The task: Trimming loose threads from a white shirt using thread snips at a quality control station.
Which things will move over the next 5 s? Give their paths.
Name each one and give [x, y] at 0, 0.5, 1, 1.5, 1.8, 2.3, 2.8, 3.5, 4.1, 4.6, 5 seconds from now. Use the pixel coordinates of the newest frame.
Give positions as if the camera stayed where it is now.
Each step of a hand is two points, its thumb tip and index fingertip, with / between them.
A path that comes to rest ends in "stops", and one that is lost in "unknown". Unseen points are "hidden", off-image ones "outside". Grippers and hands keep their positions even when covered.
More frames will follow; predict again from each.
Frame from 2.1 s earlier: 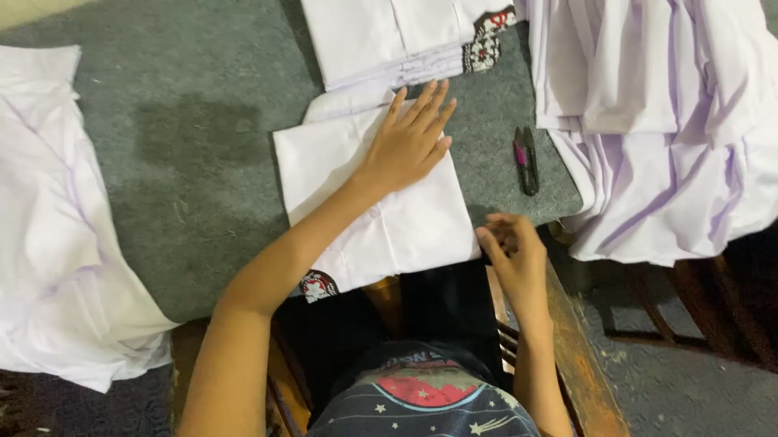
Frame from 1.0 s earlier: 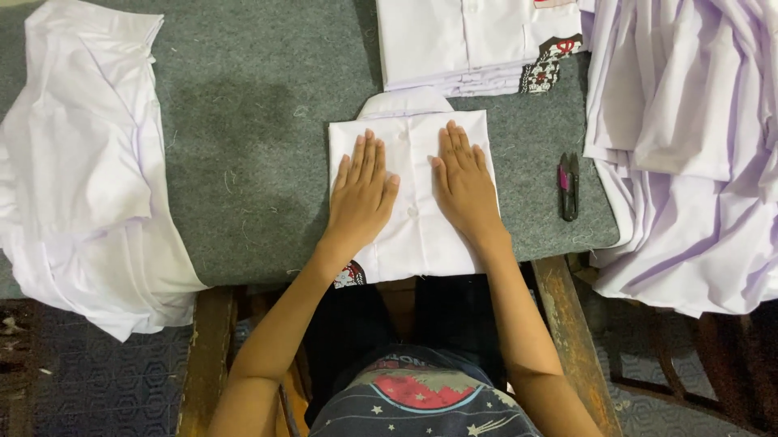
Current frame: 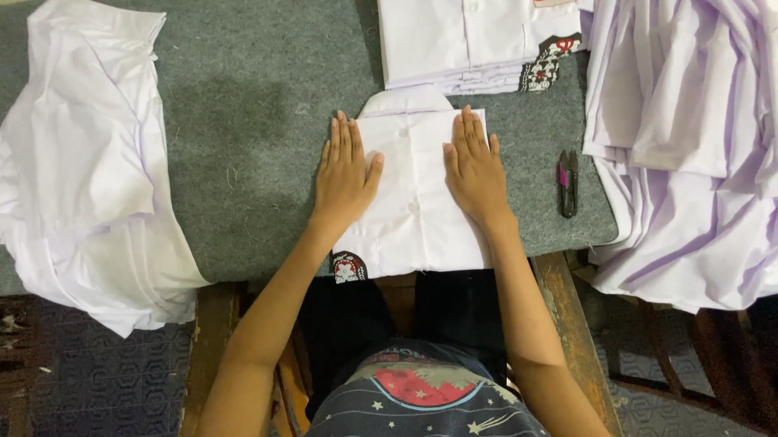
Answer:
folded white uniform shirt: [412, 191] [412, 191] [412, 191] [412, 191] [412, 191] [412, 191] [412, 191] [414, 192] [418, 161] [416, 133] [416, 129]
left hand: [379, 159]/[352, 124] [402, 217]/[389, 177] [348, 221]/[336, 181] [357, 222]/[347, 186] [357, 223]/[348, 187] [348, 231]/[345, 200] [341, 212]/[328, 218] [354, 198]/[334, 190] [355, 164]/[345, 135] [356, 145]/[335, 127] [408, 223]/[422, 206]
right hand: [446, 145]/[455, 118] [411, 217]/[416, 181] [392, 240]/[382, 210] [408, 271]/[406, 264] [400, 291]/[403, 288] [472, 237]/[462, 216] [422, 290]/[424, 264] [497, 222]/[506, 211] [490, 176]/[500, 178] [481, 137]/[493, 137] [434, 227]/[432, 213]

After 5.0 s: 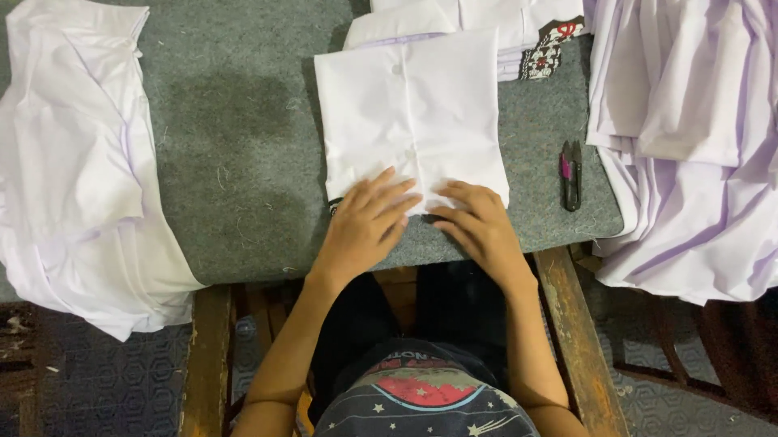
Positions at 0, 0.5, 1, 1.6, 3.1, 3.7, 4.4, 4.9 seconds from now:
folded white uniform shirt: [412, 121] [412, 121] [412, 120] [412, 119] [389, 139] [412, 168] stops
left hand: [406, 220]/[420, 202] [409, 219]/[423, 193] [410, 211]/[418, 205] [410, 210]/[418, 202] [400, 132]/[409, 81] [513, 179]/[494, 150] [337, 137]/[323, 135] [320, 109]/[324, 118]
right hand: [432, 224]/[430, 210] [427, 209]/[427, 206] [430, 217]/[432, 207] [436, 213]/[443, 210] [480, 129]/[427, 106] [508, 166]/[500, 153] [472, 130]/[483, 120] [483, 93]/[485, 94]

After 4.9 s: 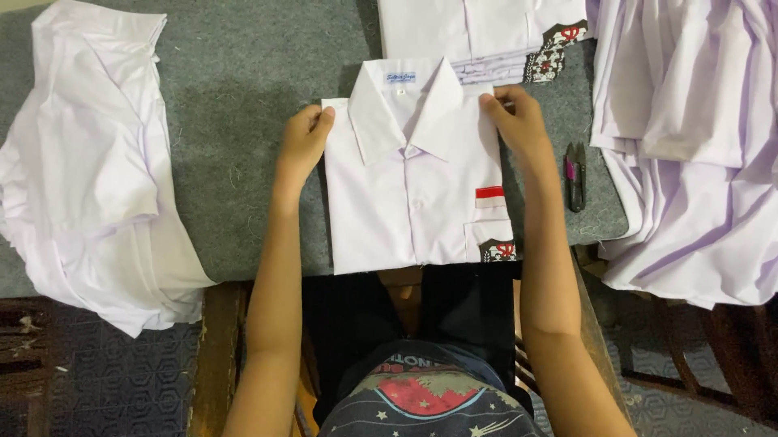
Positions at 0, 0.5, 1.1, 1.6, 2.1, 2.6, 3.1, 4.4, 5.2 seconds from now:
folded white uniform shirt: [416, 176] [419, 176] [414, 159] stops
black and pink thread snips: [575, 177] [575, 177] [575, 177] [575, 177] [575, 177] [578, 191] [581, 203] [447, 247] [442, 249]
left hand: [326, 113]/[330, 122] [335, 117]/[330, 124] [340, 116]/[334, 108] [398, 171]/[393, 131] [409, 217]/[408, 210] [422, 252]/[413, 246] stops
right hand: [486, 97]/[488, 98] [479, 110]/[493, 106] [478, 110]/[486, 106] [430, 176]/[436, 143] [476, 182]/[471, 174] [575, 176]/[599, 169] [571, 209]/[586, 195] [447, 255]/[452, 239] [445, 254]/[445, 239]

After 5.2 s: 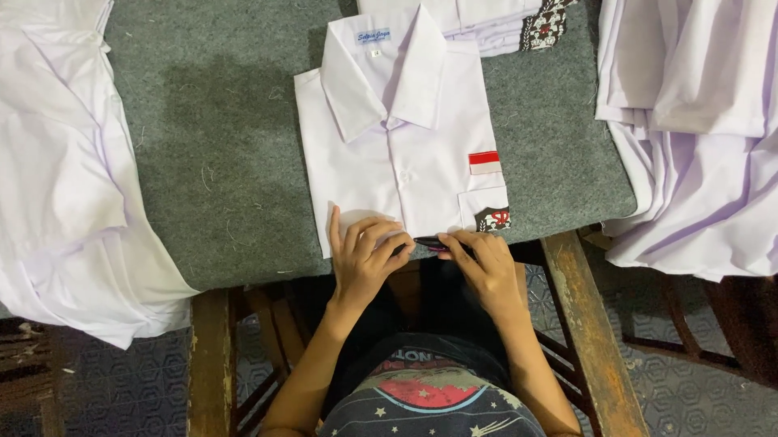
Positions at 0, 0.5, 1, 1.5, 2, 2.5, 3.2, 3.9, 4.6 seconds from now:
folded white uniform shirt: [401, 141] [401, 141] [401, 141] [401, 141] [400, 149] [401, 174] [401, 174] [407, 173] outside
black and pink thread snips: [438, 245] [438, 247] [564, 178] [588, 153] stops
left hand: [416, 242]/[406, 240] [417, 243]/[406, 241] [347, 229]/[341, 235] [223, 213]/[198, 170] [327, 211]/[307, 195] [363, 157]/[347, 113] [384, 122]/[356, 83] [319, 161]/[310, 178] outside
right hand: [441, 250]/[440, 235] [443, 249]/[441, 238] [563, 169]/[575, 157] [577, 156]/[601, 130] [481, 181]/[496, 187] [451, 138]/[445, 104] [398, 112]/[403, 79] [476, 135]/[487, 153] outside

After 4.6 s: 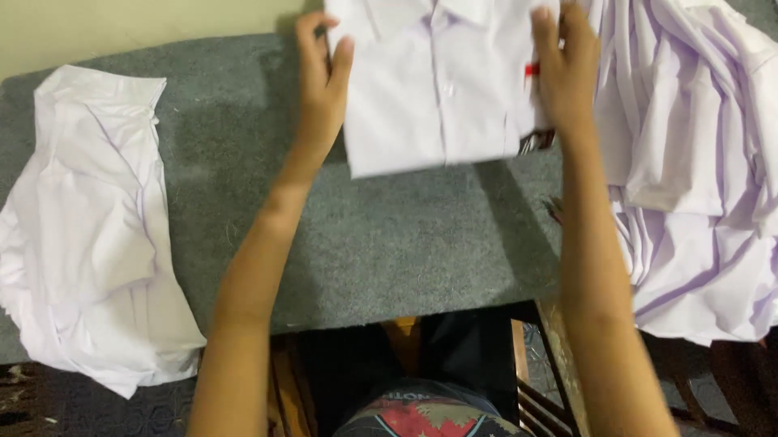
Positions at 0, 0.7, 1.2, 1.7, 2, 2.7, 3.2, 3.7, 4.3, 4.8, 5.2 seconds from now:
folded white uniform shirt: [438, 67] [450, 31] [450, 39] stops
left hand: [347, 46]/[337, 30] [378, 11]/outside outside outside [423, 2]/outside [401, 116]/[385, 81] [384, 243]/[372, 209] [386, 265]/[387, 234] [160, 252]/[68, 229] [130, 261]/[106, 239] [73, 244]/[78, 237]
right hand: [541, 14]/[549, 44] outside outside outside [490, 6]/outside [491, 56]/[498, 22] [421, 251]/[426, 217] [408, 249]/[412, 219] [201, 243]/[193, 234] [182, 218]/[170, 213] [160, 215]/[161, 206]

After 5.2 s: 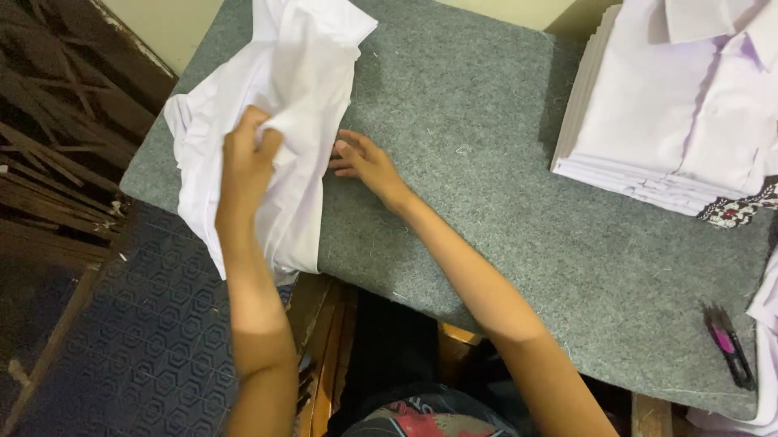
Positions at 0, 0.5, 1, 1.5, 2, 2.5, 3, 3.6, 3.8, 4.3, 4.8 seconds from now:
unbuttoned white uniform shirt: [282, 134] [311, 143] [452, 178] [494, 162] [457, 235] [463, 243] [529, 284] [510, 266] [510, 266] [492, 251] [546, 268]
left hand: [274, 139]/[278, 134] [240, 114]/[244, 105] [361, 159]/[365, 142] [428, 206]/[435, 190] [378, 258]/[391, 243] [362, 304]/[385, 291] [435, 325]/[424, 287] [380, 308]/[369, 298] [428, 290]/[425, 274] [590, 250]/[582, 203] [623, 151]/[649, 107]
right hand: [339, 144]/[335, 135] [346, 127]/[339, 110] [500, 76]/[487, 50] [539, 135]/[488, 98] [539, 227]/[524, 203] [612, 308]/[622, 312] [749, 354]/outside [608, 369]/[605, 350] [612, 375]/[609, 361] [557, 409]/[573, 393] [557, 416]/[568, 394]

